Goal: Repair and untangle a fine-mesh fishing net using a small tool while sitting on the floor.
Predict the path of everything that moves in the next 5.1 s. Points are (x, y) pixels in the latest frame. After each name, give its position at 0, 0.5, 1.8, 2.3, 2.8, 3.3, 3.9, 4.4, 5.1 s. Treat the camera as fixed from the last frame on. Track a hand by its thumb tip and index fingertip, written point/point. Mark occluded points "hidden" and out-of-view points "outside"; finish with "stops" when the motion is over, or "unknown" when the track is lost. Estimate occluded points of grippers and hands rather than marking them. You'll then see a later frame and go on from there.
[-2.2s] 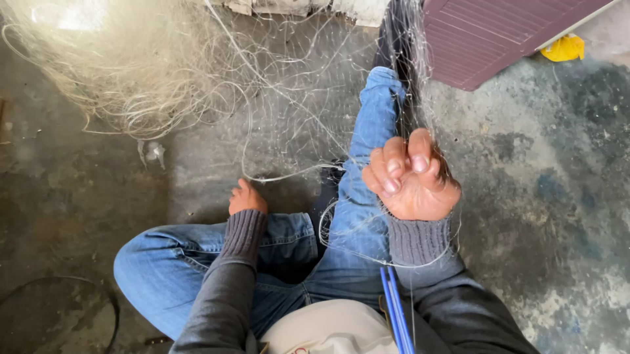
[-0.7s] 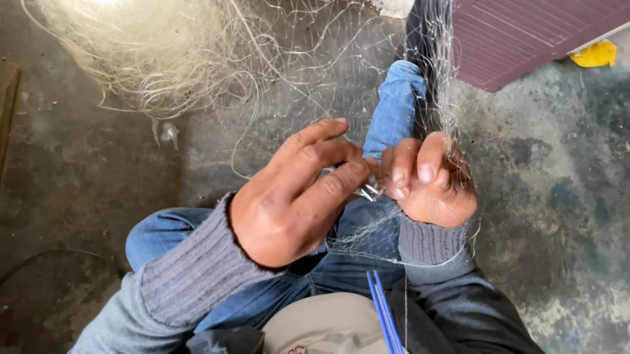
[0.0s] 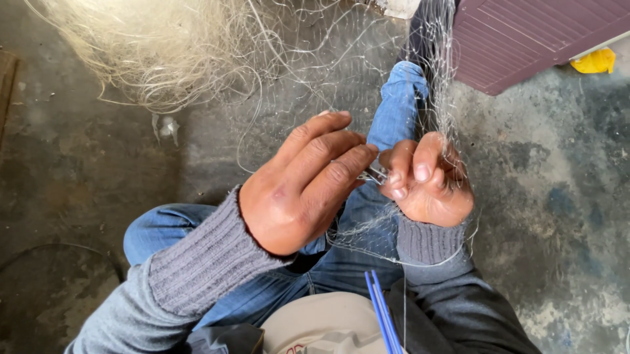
translucent fine-mesh fishing net: (435, 98) (434, 98) (433, 98) (434, 99) (431, 100) (447, 98) (455, 95) (451, 94) (486, 101)
small metal nail clipper: (372, 174) (369, 174) (371, 177) (370, 178) (367, 181) (318, 147) (291, 134) (302, 148) (350, 178)
left hand: (358, 177)/(369, 148) (346, 179)/(364, 151) (354, 182)/(368, 154) (349, 180)/(370, 158) (340, 178)/(363, 166) (345, 154)/(342, 130) (335, 137)/(328, 140) (337, 146)/(330, 144) (394, 204)/(393, 181)
right hand: (434, 179)/(424, 178) (429, 175)/(420, 176) (430, 176)/(420, 175) (428, 175)/(418, 177) (424, 175)/(416, 176) (454, 164)/(445, 168) (459, 165)/(448, 167) (451, 179)/(439, 184) (494, 177)/(482, 179)

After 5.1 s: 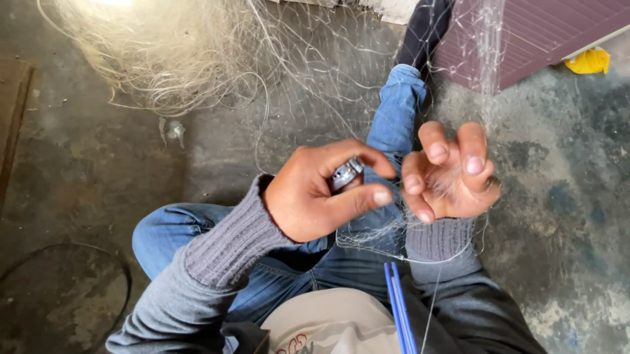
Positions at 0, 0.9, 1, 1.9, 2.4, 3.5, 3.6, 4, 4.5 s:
translucent fine-mesh fishing net: (472, 98) (450, 104) (440, 104) (435, 100) (431, 102) (432, 108) stops
small metal nail clipper: (345, 174) (334, 167) (338, 165) (344, 160) (213, 183) (376, 190) (377, 190) (370, 190) (368, 191)
left hand: (388, 197)/(387, 176) (363, 165)/(372, 169) (372, 161)/(375, 158) (355, 147)/(363, 144) (263, 203)/(248, 146) (347, 198)/(371, 170) (348, 197)/(371, 170) (351, 191)/(366, 169) (347, 187)/(364, 165)
right hand: (483, 170)/(471, 172) (451, 164)/(440, 167) (439, 165)/(426, 167) (436, 158)/(428, 164) (431, 163)/(426, 169) (432, 174)/(424, 181) (431, 173)/(421, 181) stops

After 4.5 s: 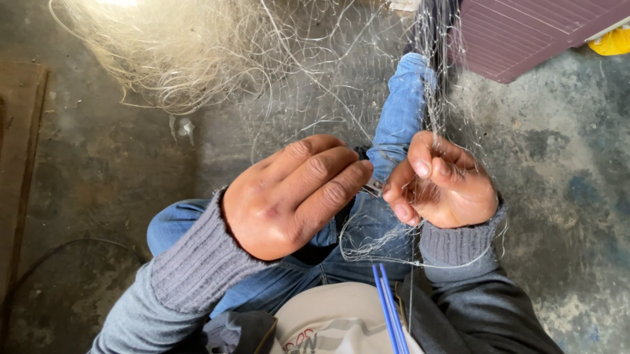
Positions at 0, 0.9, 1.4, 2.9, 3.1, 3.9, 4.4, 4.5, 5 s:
translucent fine-mesh fishing net: (438, 98) (438, 100) (435, 100) (457, 75) (464, 58) (461, 63) (448, 77) (449, 76) (433, 75)
small metal nail clipper: (370, 189) (355, 177) hidden hidden hidden hidden hidden hidden hidden
blue plastic netting needle: (391, 311) (391, 311) (391, 311) (391, 311) (388, 293) (376, 211) (365, 155) (366, 162) (347, 151)
left hand: (347, 186)/(366, 162) (335, 176)/(345, 154) (362, 193)/(375, 175) (320, 254)/(327, 240) (396, 288)/(411, 294) (320, 199)/(337, 168) (337, 169)/(345, 153) (336, 178)/(345, 159) (331, 167)/(339, 142)
right hand: (437, 166)/(427, 174) (435, 166)/(425, 172) (428, 167)/(418, 175) (457, 150)/(443, 153) (465, 144)/(451, 148) (451, 145)/(436, 143) (442, 158)/(427, 157) (439, 158)/(427, 154) (427, 157)/(414, 154)

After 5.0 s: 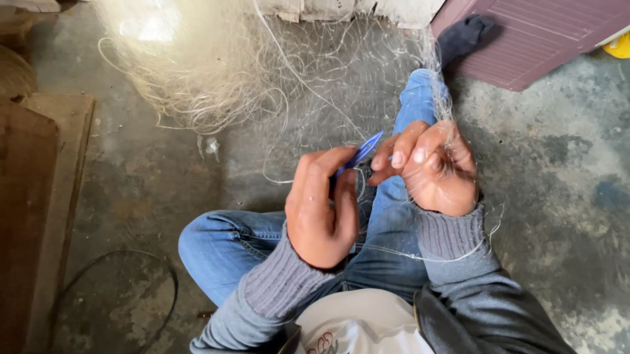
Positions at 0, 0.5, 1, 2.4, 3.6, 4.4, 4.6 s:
translucent fine-mesh fishing net: (433, 88) (367, 80) (382, 86) (417, 68) (445, 81) (400, 80) (402, 88)
blue plastic netting needle: (358, 155) (312, 183) (335, 211) (407, 149) (178, 118) (277, 139) outside
left hand: (346, 172)/(352, 150) (320, 191)/(325, 160) (338, 212)/(341, 199) (355, 144)/(387, 127) (186, 124)/(204, 107) (300, 200)/(321, 172) (447, 344)/(466, 336)
right hand: (432, 160)/(420, 159) (378, 176)/(372, 177) (415, 181)/(401, 188) (429, 157)/(437, 153) (483, 198)/(458, 187) (400, 207)/(428, 184) (387, 190)/(424, 178)

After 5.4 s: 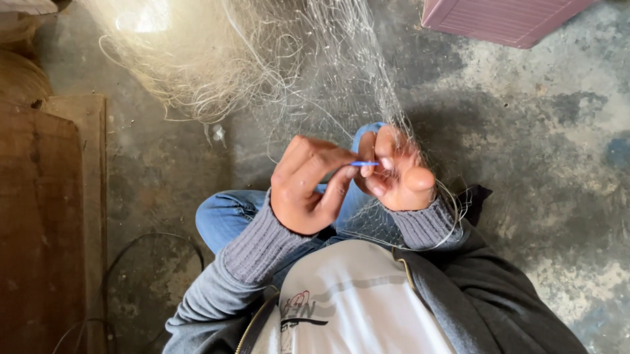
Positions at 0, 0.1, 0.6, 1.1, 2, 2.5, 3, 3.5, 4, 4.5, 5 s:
translucent fine-mesh fishing net: (374, 79) (374, 79) (387, 72) (400, 60) (460, 42) (447, 50) (416, 53) (386, 28) (337, 48) (342, 62) (342, 60)
blue plastic netting needle: (360, 164) (366, 171) (382, 283) (162, 245) (275, 173) (363, 105) (368, 153) (258, 263) (366, 240) (364, 157) (334, 254)
left hand: (355, 167)/(360, 157) (356, 174)/(363, 162) (391, 302)/(396, 307) (192, 238)/(194, 212) (261, 178)/(270, 167) (352, 110)/(359, 104) (363, 156)/(368, 137) (252, 288)/(261, 281) (363, 246)/(372, 247) (354, 161)/(359, 151) (318, 253)/(333, 228)
right hand: (436, 179)/(388, 166) (438, 159)/(386, 168) (407, 155)/(402, 152) (422, 138)/(416, 142) (487, 128)/(468, 130) (468, 162)/(447, 160) (448, 154)/(430, 157) (429, 139)/(417, 138) (368, 177)/(387, 152) (405, 199)/(380, 164) (392, 159)/(377, 161)

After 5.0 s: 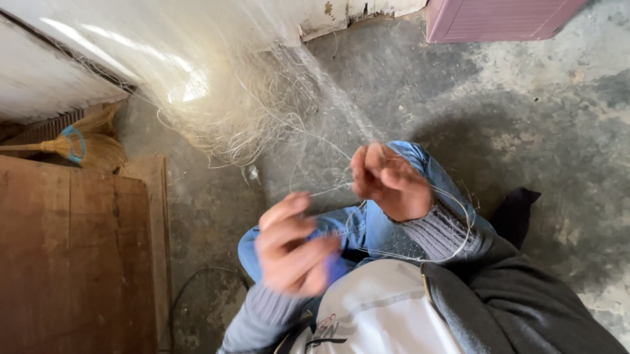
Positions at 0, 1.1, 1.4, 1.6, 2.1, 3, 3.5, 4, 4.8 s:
translucent fine-mesh fishing net: (330, 98) (364, 107) (368, 105) (367, 101) (342, 101) (358, 98) (357, 100) stops
blue plastic netting needle: (335, 268) (355, 251) (402, 265) (396, 254) (309, 185) (121, 262) (213, 247) (280, 249) (203, 217)
left hand: (318, 269)/(333, 246) (351, 245)/(358, 239) (389, 271)/(400, 241) (369, 259)/(382, 229) (290, 197)/(297, 180) (68, 292)/(93, 272) (213, 255)/(217, 248) (262, 237)/(279, 230) (194, 183)/(206, 182)
right hand: (389, 176)/(380, 179) (425, 189)/(400, 187) (370, 192)/(400, 179) (374, 172)/(407, 167) (368, 174)/(388, 168) (372, 169)/(400, 168) (371, 172)/(398, 166) (365, 179)/(394, 171) (365, 177)/(393, 169)

